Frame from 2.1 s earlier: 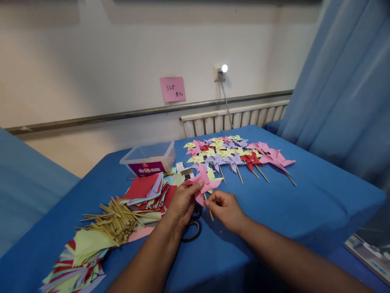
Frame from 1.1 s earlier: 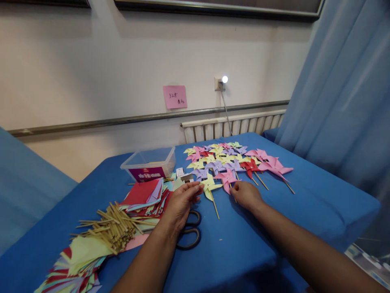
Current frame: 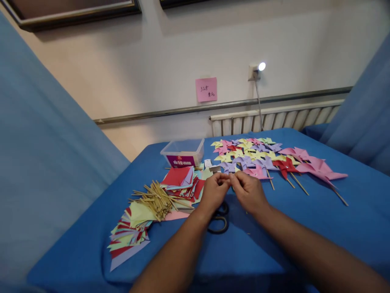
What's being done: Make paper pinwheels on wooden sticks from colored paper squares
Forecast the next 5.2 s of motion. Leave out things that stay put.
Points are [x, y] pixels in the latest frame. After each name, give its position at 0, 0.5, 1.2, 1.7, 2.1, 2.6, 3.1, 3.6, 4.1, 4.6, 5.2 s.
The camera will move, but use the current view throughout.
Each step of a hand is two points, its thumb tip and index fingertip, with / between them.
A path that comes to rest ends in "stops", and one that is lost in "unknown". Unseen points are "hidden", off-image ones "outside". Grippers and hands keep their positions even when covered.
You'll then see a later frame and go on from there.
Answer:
red pinwheel paper square: [177, 177] [177, 177] [177, 171] [178, 171] [180, 152] [168, 160] [157, 163] [201, 145] [234, 157] [225, 164] [220, 168]
bright pink paper square: hidden hidden hidden [183, 176] [189, 172] [188, 170] [181, 175] stops
left hand: [232, 181]/[231, 180] [202, 174]/[200, 170] [179, 181]/[175, 188] [177, 179]/[174, 187] [183, 156]/[179, 158] [168, 165]/[164, 167] [160, 169]/[157, 171] [204, 156]/[202, 155] [220, 168]/[224, 162] [219, 166]/[216, 168] [220, 166]/[219, 164]
right hand: [233, 177]/[237, 188] [229, 174]/[230, 183] [214, 186]/[218, 194] [213, 187]/[218, 195] [221, 178]/[223, 187] [209, 190]/[203, 181] [175, 197]/[179, 192] [222, 158]/[214, 166] [234, 157]/[229, 159] [228, 165]/[224, 165] [228, 166]/[232, 172]

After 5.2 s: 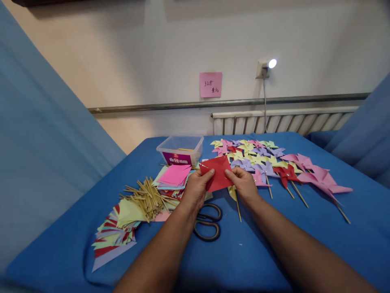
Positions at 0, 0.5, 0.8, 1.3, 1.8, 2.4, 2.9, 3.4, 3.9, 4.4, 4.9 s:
red pinwheel paper square: [217, 173] [210, 168] [211, 168] [216, 170] [216, 170] [216, 169] [224, 183] [223, 180] [221, 178] [214, 172] [215, 172]
left hand: [217, 170]/[217, 167] [208, 167]/[207, 162] [210, 167]/[208, 161] [217, 170]/[216, 166] [221, 175]/[219, 169] [223, 176]/[219, 169] [223, 185]/[222, 177] [224, 182]/[220, 173] [222, 179]/[219, 173] [216, 174]/[213, 169] [221, 176]/[214, 172]
right hand: [226, 171]/[230, 177] [220, 188]/[214, 181] [219, 186]/[214, 182] [224, 177]/[225, 181] [223, 177]/[226, 181] [222, 178]/[225, 183] [229, 174]/[231, 165] [223, 178]/[226, 173] [224, 177]/[228, 169] [218, 187]/[216, 185] [224, 178]/[226, 183]

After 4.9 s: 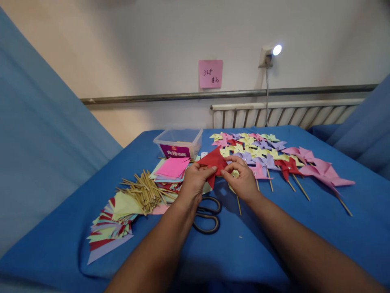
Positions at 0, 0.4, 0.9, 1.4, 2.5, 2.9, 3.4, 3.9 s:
red pinwheel paper square: [214, 164] [215, 165] [216, 166] [216, 166] [223, 171] [223, 169] [217, 167] [213, 164]
left hand: [220, 168]/[212, 164] [223, 169]/[213, 167] [223, 171]/[213, 169] [223, 171]/[214, 169] [221, 172]/[214, 161] [225, 171]/[221, 165] [215, 166]/[211, 159] [214, 166]/[211, 161]
right hand: [223, 171]/[225, 176] [223, 172]/[227, 177] [223, 174]/[226, 178] [222, 173]/[225, 177] [222, 169]/[225, 165] [224, 167]/[227, 163] [226, 172]/[229, 155] [219, 174]/[218, 174]

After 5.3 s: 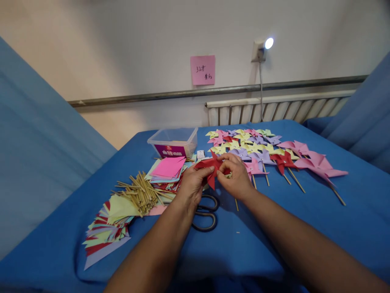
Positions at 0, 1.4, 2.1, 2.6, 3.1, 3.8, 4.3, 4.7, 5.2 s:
red pinwheel paper square: [212, 168] [218, 176] [217, 168] [217, 167] [207, 163] [212, 166] [213, 166] [214, 167] [216, 170]
left hand: [216, 169]/[213, 163] [220, 176]/[217, 169] [219, 169]/[212, 162] [218, 168]/[214, 161] [205, 164]/[203, 158] [214, 167]/[212, 163] [216, 167]/[212, 162] [214, 169]/[213, 164] [218, 173]/[214, 165]
right hand: [220, 172]/[222, 176] [218, 171]/[218, 160] [218, 165]/[222, 159] [219, 164]/[223, 160] [219, 173]/[216, 162] [217, 168]/[219, 174] [216, 168]/[220, 173] [220, 162]/[224, 159] [216, 169]/[220, 163]

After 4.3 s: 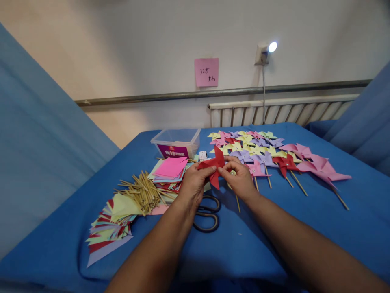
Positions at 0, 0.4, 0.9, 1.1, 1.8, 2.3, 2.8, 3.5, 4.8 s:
red pinwheel paper square: [216, 167] [217, 168] [219, 171] [221, 167] [219, 169] [182, 149] [191, 155] stops
left hand: [219, 168]/[215, 163] [217, 170]/[215, 165] [221, 173]/[217, 165] [222, 171]/[216, 168] [221, 172]/[217, 169] [186, 153]/[180, 156] [192, 156]/[188, 158] [193, 157]/[190, 158] [195, 157]/[191, 158]
right hand: [219, 168]/[223, 174] [224, 163]/[227, 160] [219, 169]/[223, 164] [221, 166]/[226, 163] [220, 167]/[224, 162] [221, 167]/[222, 166] [212, 171]/[212, 171] [210, 170]/[208, 168] [210, 166]/[210, 163]

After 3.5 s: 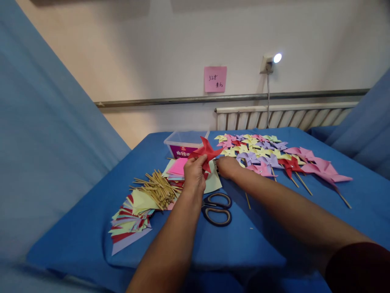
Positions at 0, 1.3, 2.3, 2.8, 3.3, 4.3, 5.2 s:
red pinwheel paper square: [206, 152] [208, 153] [211, 153] [213, 154] [215, 154] stops
yellow paper pinwheel on a stick: [244, 175] [244, 175] [244, 175] [244, 175] [242, 171] [241, 166] [240, 168]
left hand: [208, 155]/[204, 156] [210, 155]/[206, 156] [213, 156]/[208, 157] [216, 157]/[210, 157] [217, 157]/[212, 157] stops
right hand: [220, 169]/[217, 167] [220, 165]/[219, 163] [234, 184]/[231, 186] [244, 173]/[242, 175] [244, 192]/[250, 190] [249, 181]/[252, 187] [230, 190]/[227, 193]

